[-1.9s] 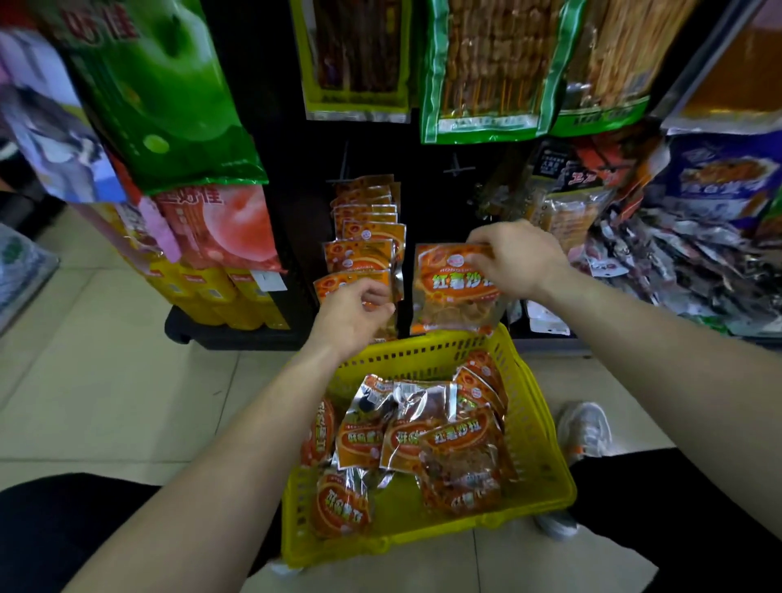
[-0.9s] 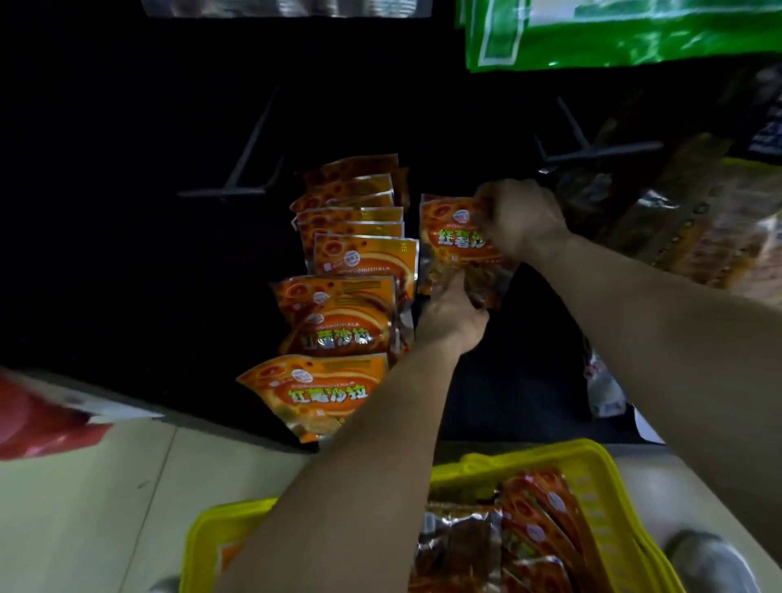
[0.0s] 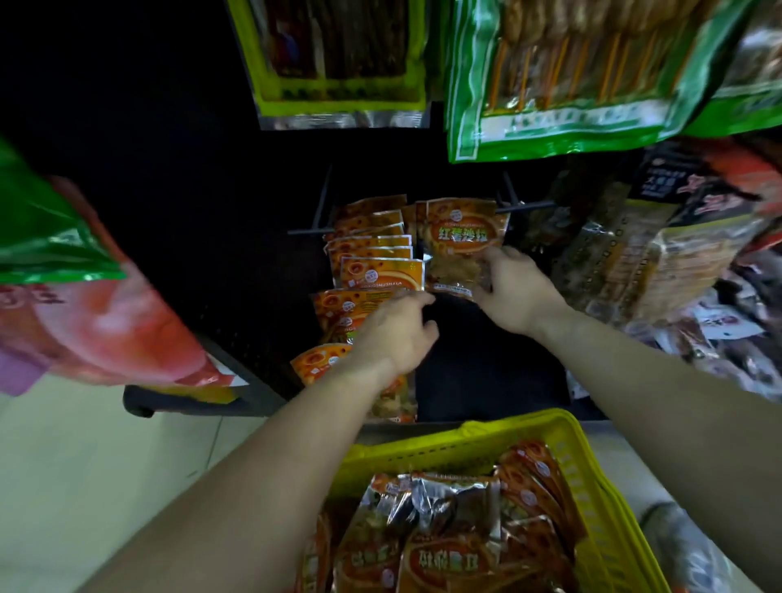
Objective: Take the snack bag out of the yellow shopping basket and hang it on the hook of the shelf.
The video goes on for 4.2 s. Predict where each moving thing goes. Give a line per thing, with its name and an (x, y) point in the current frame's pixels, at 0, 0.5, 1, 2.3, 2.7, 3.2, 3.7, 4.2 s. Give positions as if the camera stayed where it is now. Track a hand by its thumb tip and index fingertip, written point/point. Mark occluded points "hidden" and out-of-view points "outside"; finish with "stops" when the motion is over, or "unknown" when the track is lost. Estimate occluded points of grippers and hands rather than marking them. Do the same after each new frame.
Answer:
orange snack bag: outside outside outside outside outside outside (494, 591) (493, 592)
orange snack bag: outside outside outside outside outside (504, 568) hidden hidden
left hand: (434, 318)/(433, 291) (440, 521)/(436, 497) outside/(452, 583) outside (425, 524)/(410, 526) (421, 458)/(411, 452) (439, 451)/(405, 434) (444, 452)/(405, 448)
right hand: (476, 288)/(479, 264) (526, 489)/(522, 457) (535, 577)/(515, 545) (590, 513)/(575, 524) (598, 501)/outside (524, 496)/(540, 537) (515, 472)/(510, 459) (523, 487)/(507, 475)

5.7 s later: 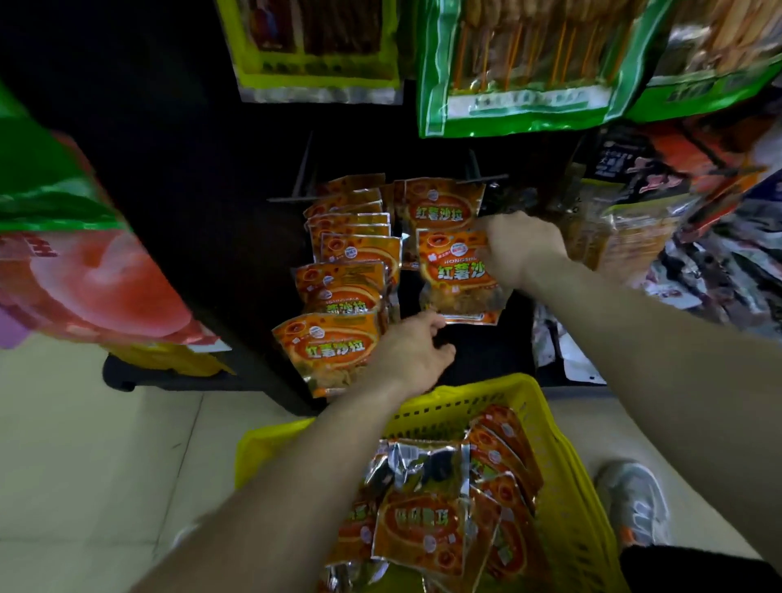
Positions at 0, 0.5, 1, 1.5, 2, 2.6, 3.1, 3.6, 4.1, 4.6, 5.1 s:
orange snack bag: (462, 275) (437, 248) stops
orange snack bag: (354, 526) (354, 526) (354, 526) (354, 526) (354, 526) (354, 526) (354, 526) (375, 481) (374, 480) (382, 510) (364, 543)
left hand: (453, 343)/(444, 317) (450, 296)/(437, 259) (454, 294)/(437, 256) (446, 304)/(433, 262) (383, 446)/(370, 382) (356, 498)/(341, 441) (361, 480)/(340, 432) (368, 483)/(359, 480) (359, 473)/(354, 477) (336, 526)/(331, 501) (347, 501)/(338, 502)

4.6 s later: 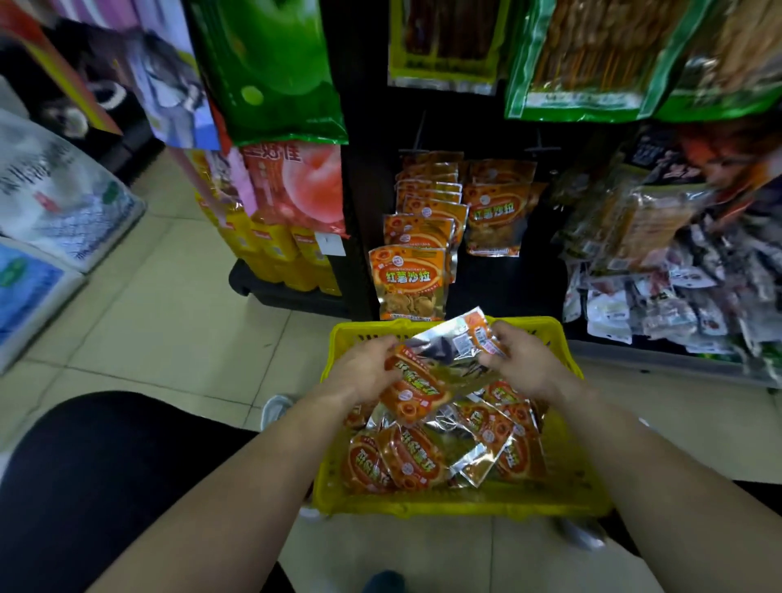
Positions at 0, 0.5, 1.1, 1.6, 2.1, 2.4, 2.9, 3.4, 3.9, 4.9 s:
orange snack bag: (437, 363) (425, 375) (435, 363) (431, 355) (446, 382) (454, 391) (440, 367) (435, 370) (432, 364) (466, 252)
orange snack bag: (481, 440) (481, 440) (481, 440) (481, 440) (481, 440) (481, 440) (481, 440) (472, 439) (463, 422) (499, 321)
left hand: (405, 371)/(403, 357) (417, 350)/(411, 350) (422, 360)/(415, 353) (430, 341)/(440, 340) (436, 363)/(433, 326) (437, 359)/(438, 357) (427, 341)/(428, 345) (418, 340)/(416, 341) (419, 346)/(417, 341) (437, 260)/(448, 263)
right hand: (481, 357)/(481, 345) (482, 360)/(499, 321) (463, 365)/(474, 362) (428, 368)/(432, 334) (474, 361)/(451, 348) (477, 361)/(458, 363) (506, 395)/(513, 363) (491, 423)/(493, 408) (490, 421)/(486, 421) (520, 255)/(530, 264)

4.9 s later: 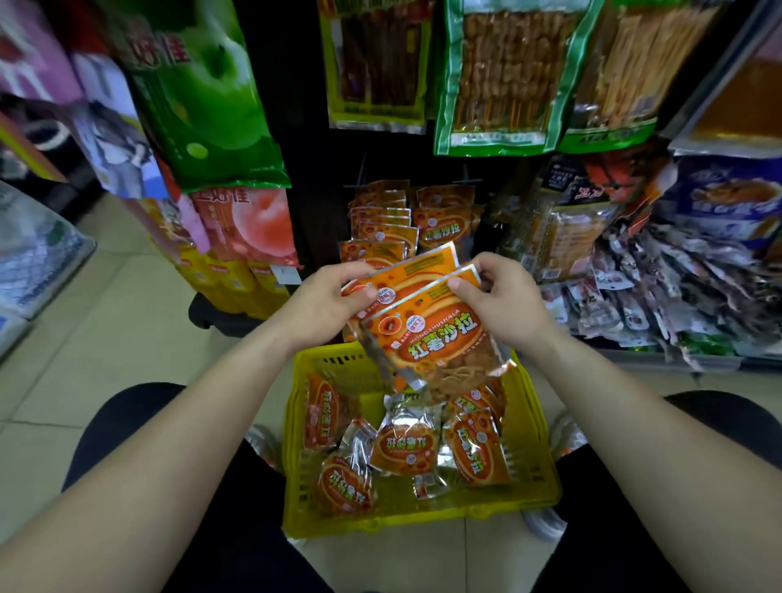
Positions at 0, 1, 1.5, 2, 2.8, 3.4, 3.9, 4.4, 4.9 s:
orange snack bag: (440, 336) (419, 336) (418, 328) (412, 327) (464, 260) (442, 247) (441, 251) (447, 263) (446, 243)
left hand: (379, 286)/(388, 288) (376, 278)/(381, 269) (377, 275)/(389, 274) (389, 287)/(403, 291) (433, 301)/(434, 290) (451, 285)/(448, 259) (451, 289)/(447, 261) (449, 291)/(446, 258) (445, 284)/(438, 255)
right hand: (451, 276)/(460, 284) (440, 267)/(453, 268) (442, 267)/(459, 281) (419, 305)/(416, 290) (468, 242)/(469, 232) (446, 227)/(447, 221) (463, 236)/(465, 209) (468, 268)/(475, 243) (458, 282)/(451, 258)

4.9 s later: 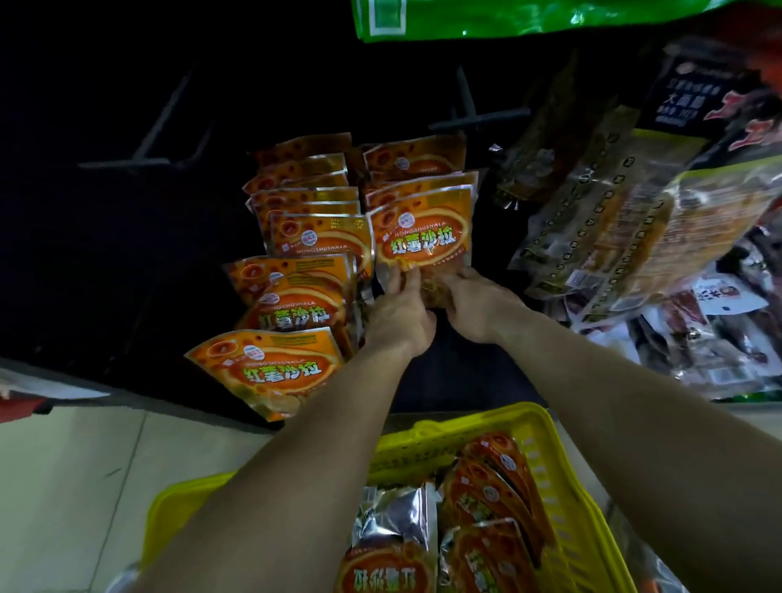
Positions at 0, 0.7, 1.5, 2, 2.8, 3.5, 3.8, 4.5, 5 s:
orange snack bag: (424, 242) (429, 253) (403, 301) stops
orange snack bag: (389, 556) (389, 556) (389, 556) (389, 556) (396, 549) (308, 552) outside outside outside
orange snack bag: (486, 560) (486, 560) (486, 560) (486, 560) (464, 585) (529, 576) outside hidden hidden
left hand: (427, 312)/(412, 262) (425, 306)/(419, 253) (374, 522)/(358, 434) outside/(357, 523) outside/(396, 569) outside/(276, 568) outside outside outside
right hand: (450, 309)/(433, 267) (465, 318)/(444, 262) (489, 470)/(482, 381) (458, 558)/(468, 488) (491, 583)/(488, 552) outside outside outside (313, 567)/(362, 585)

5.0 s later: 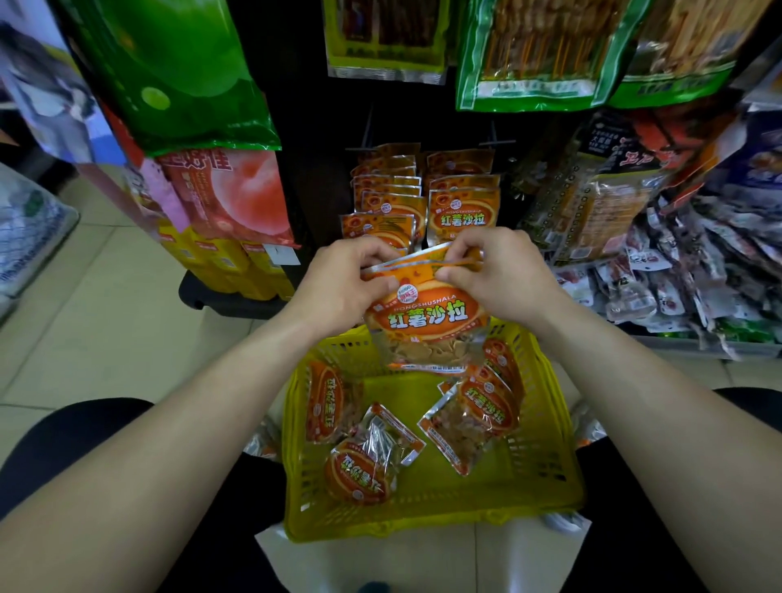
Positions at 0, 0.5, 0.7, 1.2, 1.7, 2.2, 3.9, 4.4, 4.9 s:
orange snack bag: (426, 312) (427, 322) (428, 322) (431, 335) (488, 257) (460, 262) stops
orange snack bag: (470, 417) (470, 417) (470, 417) (470, 417) (470, 417) (470, 417) (470, 417) (461, 429) (451, 440)
left hand: (400, 283)/(404, 267) (397, 277)/(408, 266) (400, 279)/(411, 266) (422, 295)/(435, 288) (415, 298)/(414, 287) (461, 291)/(459, 276) (390, 414)/(382, 389) unknown
right hand: (434, 271)/(451, 270) (435, 272)/(439, 267) (437, 273)/(444, 271) (429, 315)/(443, 307) (494, 226)/(497, 210) (464, 240)/(463, 231) (475, 389)/(478, 355) unknown

